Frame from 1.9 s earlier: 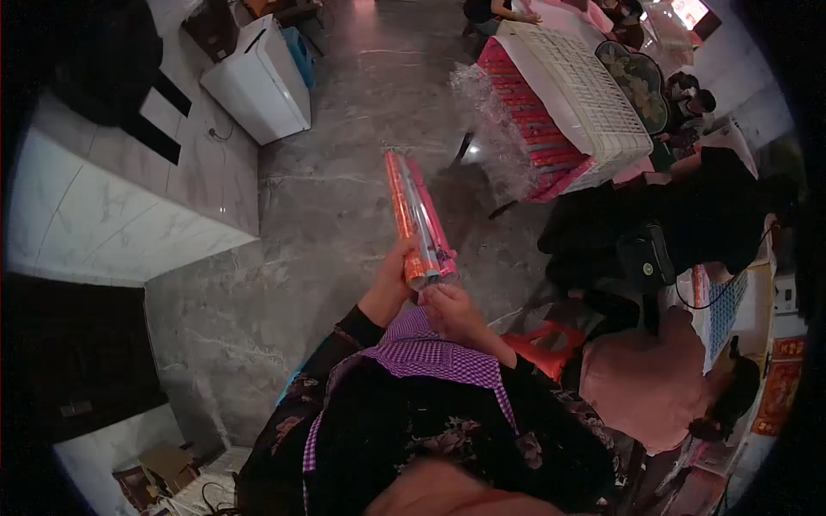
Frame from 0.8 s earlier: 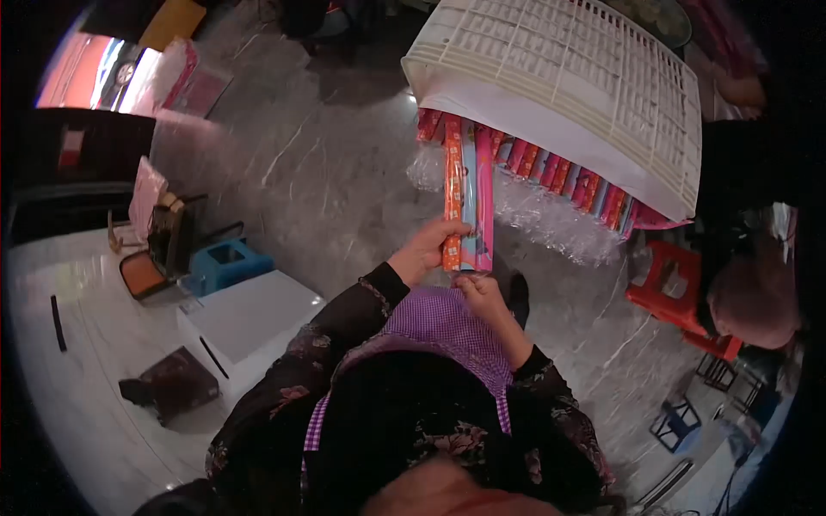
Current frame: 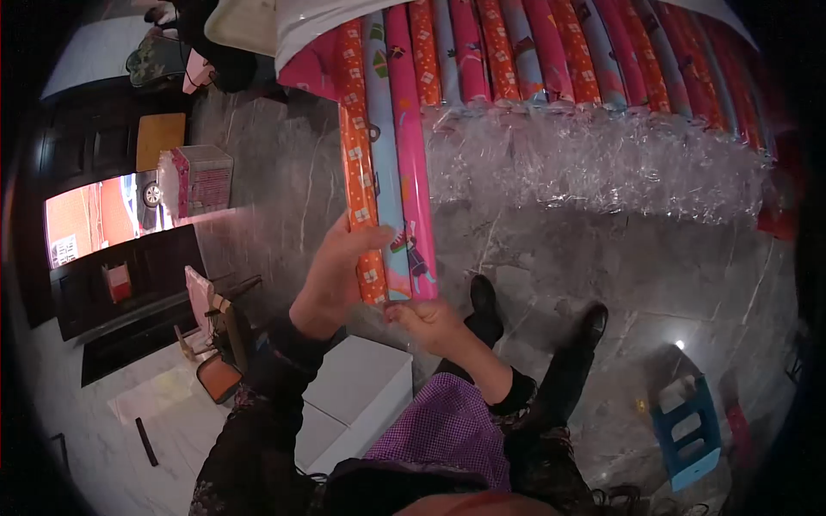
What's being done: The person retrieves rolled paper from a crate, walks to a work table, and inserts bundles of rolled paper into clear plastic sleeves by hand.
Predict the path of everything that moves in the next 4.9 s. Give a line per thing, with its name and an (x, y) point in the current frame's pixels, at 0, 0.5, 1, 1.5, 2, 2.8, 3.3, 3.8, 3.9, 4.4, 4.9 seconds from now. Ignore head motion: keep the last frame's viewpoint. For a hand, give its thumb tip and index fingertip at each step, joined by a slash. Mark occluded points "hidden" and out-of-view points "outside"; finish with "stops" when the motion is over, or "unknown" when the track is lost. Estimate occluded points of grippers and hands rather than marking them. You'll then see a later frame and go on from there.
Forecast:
sleeved pack of orange, blue and pink paper rolls: (385, 155) (372, 109) (376, 60) (388, 24) (389, 19) (381, 42) hidden hidden hidden hidden hidden
left hand: (387, 226)/(392, 200) (372, 177)/(362, 148) (401, 168)/(385, 110) (412, 103)/(419, 62) (425, 12)/outside (424, 30)/(415, 4) (412, 31)/(396, 1) unknown
right hand: (389, 312)/(383, 319) (382, 247)/(380, 250) (380, 193)/(377, 195) (376, 150)/(371, 162) (372, 127)/(374, 133) (424, 160)/(426, 156) (451, 105)/(458, 105) (473, 92)/(465, 99) (474, 94)/(466, 97) (482, 145)/(487, 135) (475, 103)/(473, 80)

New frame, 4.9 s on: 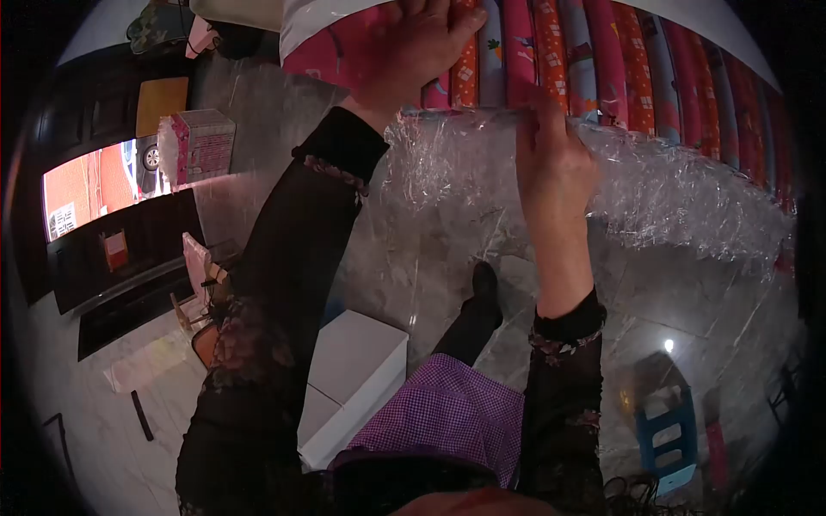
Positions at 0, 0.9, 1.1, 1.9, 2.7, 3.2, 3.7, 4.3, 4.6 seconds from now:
right hand: (529, 116)/(532, 91) (540, 129)/(548, 129) (555, 114)/(543, 127) (561, 113)/(555, 117) (516, 302)/(506, 302) (525, 376)/(520, 376) (542, 395)/(536, 396) (554, 476)/(550, 473) (590, 493)/(586, 493)

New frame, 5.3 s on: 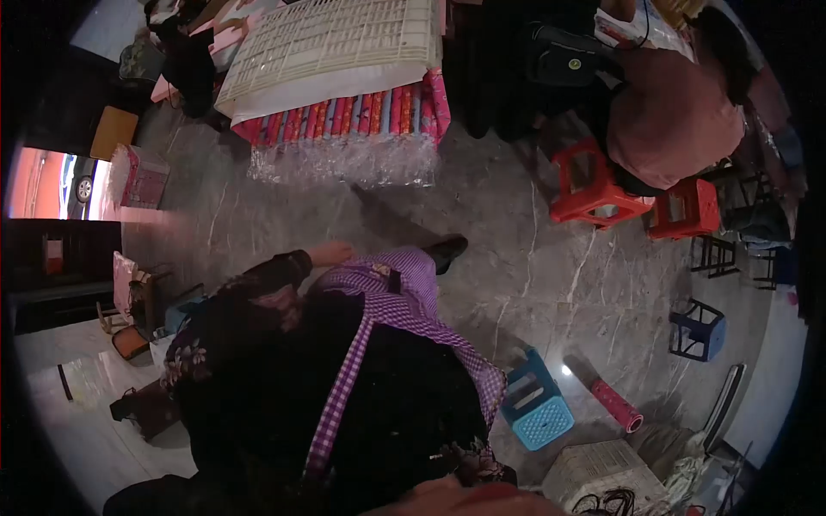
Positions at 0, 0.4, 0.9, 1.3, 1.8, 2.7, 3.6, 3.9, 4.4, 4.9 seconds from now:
left hand: (350, 259)/(354, 257) (409, 178)/(405, 183) (374, 117)/(364, 107) (386, 104)/(380, 101) (388, 113)/(380, 106) (636, 236)/(627, 235) (711, 214)/(705, 214) (691, 213)/(686, 218) (682, 195)/(677, 195) (694, 165)/(687, 165)
right hand: (474, 369)/(470, 373) (514, 353)/(509, 357) (541, 342)/(535, 347) (529, 348)/(522, 353) (546, 356)/(538, 354) (628, 365)/(625, 367) (691, 317)/(689, 317) (723, 285)/(723, 287) (732, 215)/(729, 218) (730, 194)/(728, 196)

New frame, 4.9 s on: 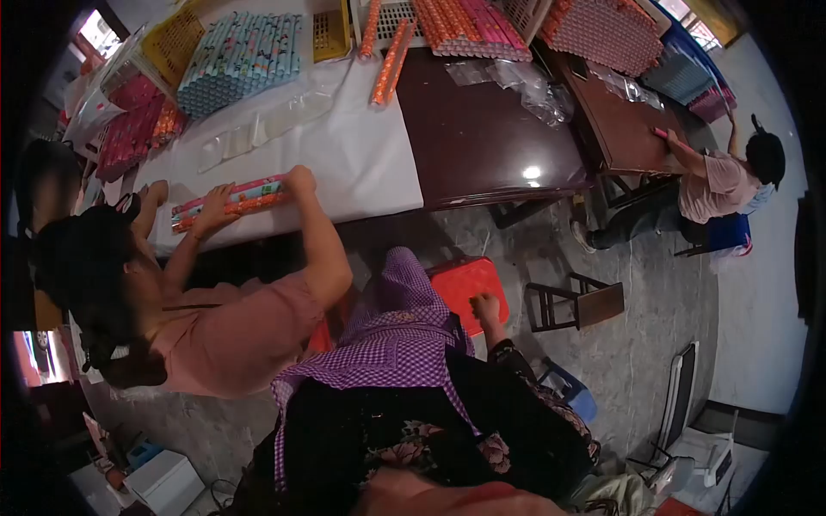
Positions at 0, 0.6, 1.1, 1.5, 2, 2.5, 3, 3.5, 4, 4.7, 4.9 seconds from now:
clear plastic sleeve: (478, 74) (478, 74) (470, 70) (463, 76) (462, 77) (457, 122) (451, 135) (450, 130) (483, 158) (471, 156) (468, 152)
left hand: (317, 335)/(314, 334) (353, 288)/(350, 289) (410, 211)/(407, 211) (424, 109)/(422, 109) (433, 113)/(431, 109) (435, 132)/(433, 131) (433, 128)/(429, 133) (417, 120)/(416, 125) (462, 167)/(452, 168) (410, 136)/(408, 136) (408, 126)/(406, 126)
right hand: (475, 295)/(472, 300) (471, 99)/(473, 97) (468, 77)/(470, 73) (465, 96)/(463, 90) (467, 100)/(463, 93) (467, 154)/(462, 149) (480, 114)/(484, 105) (501, 105)/(497, 96) (499, 107)/(482, 101) (490, 127)/(478, 124) (487, 125)/(482, 125)

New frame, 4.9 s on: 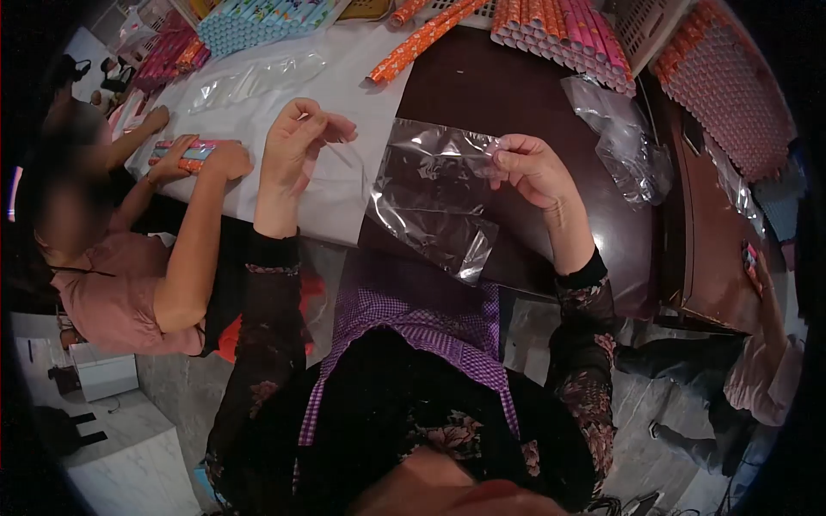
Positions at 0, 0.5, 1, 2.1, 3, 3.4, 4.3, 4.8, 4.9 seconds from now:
clear plastic sleeve: (430, 193) (444, 167) (513, 92) (432, 138) (450, 132) (458, 132) (436, 119) stops
left hand: (321, 115)/(320, 114) (366, 148)/(373, 142) (354, 56)/(354, 52) (511, 173)/(504, 170) (390, 132)/(387, 124) (393, 125)/(386, 122) (377, 110)/(375, 107) stops
right hand: (500, 153)/(491, 150) (583, 101)/(579, 108) (655, 144)/(652, 146) (524, 161)/(531, 164) (570, 146)/(567, 148) (630, 158)/(625, 157) (573, 40)/(580, 45) stops

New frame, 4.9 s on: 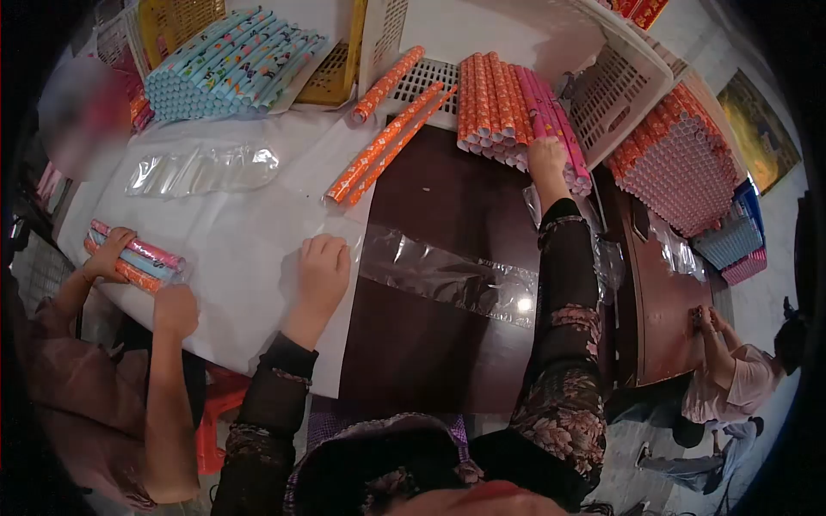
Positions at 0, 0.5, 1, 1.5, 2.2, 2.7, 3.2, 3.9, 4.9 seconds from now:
pink patterned paper roll: (534, 106) (553, 155) (547, 286) (479, 332) (443, 365) (448, 358) (426, 352) hidden (417, 322)
left hand: (344, 249)/(343, 244) (338, 245)/(337, 237) (504, 252)/(510, 273) (497, 297)/(491, 310) (337, 262)/(351, 267) (349, 301)/(351, 297) (350, 308)/(348, 303) (343, 314)/(343, 303) (340, 311)/(343, 303)
right hand: (540, 147)/(544, 149) (563, 202)/(558, 209) (565, 397)/(554, 394) (505, 415)/(508, 372) (471, 374)/(466, 338) (459, 355)/(449, 329) (447, 340)/(440, 312) (250, 102)/(259, 86) (286, 78)/(292, 76)

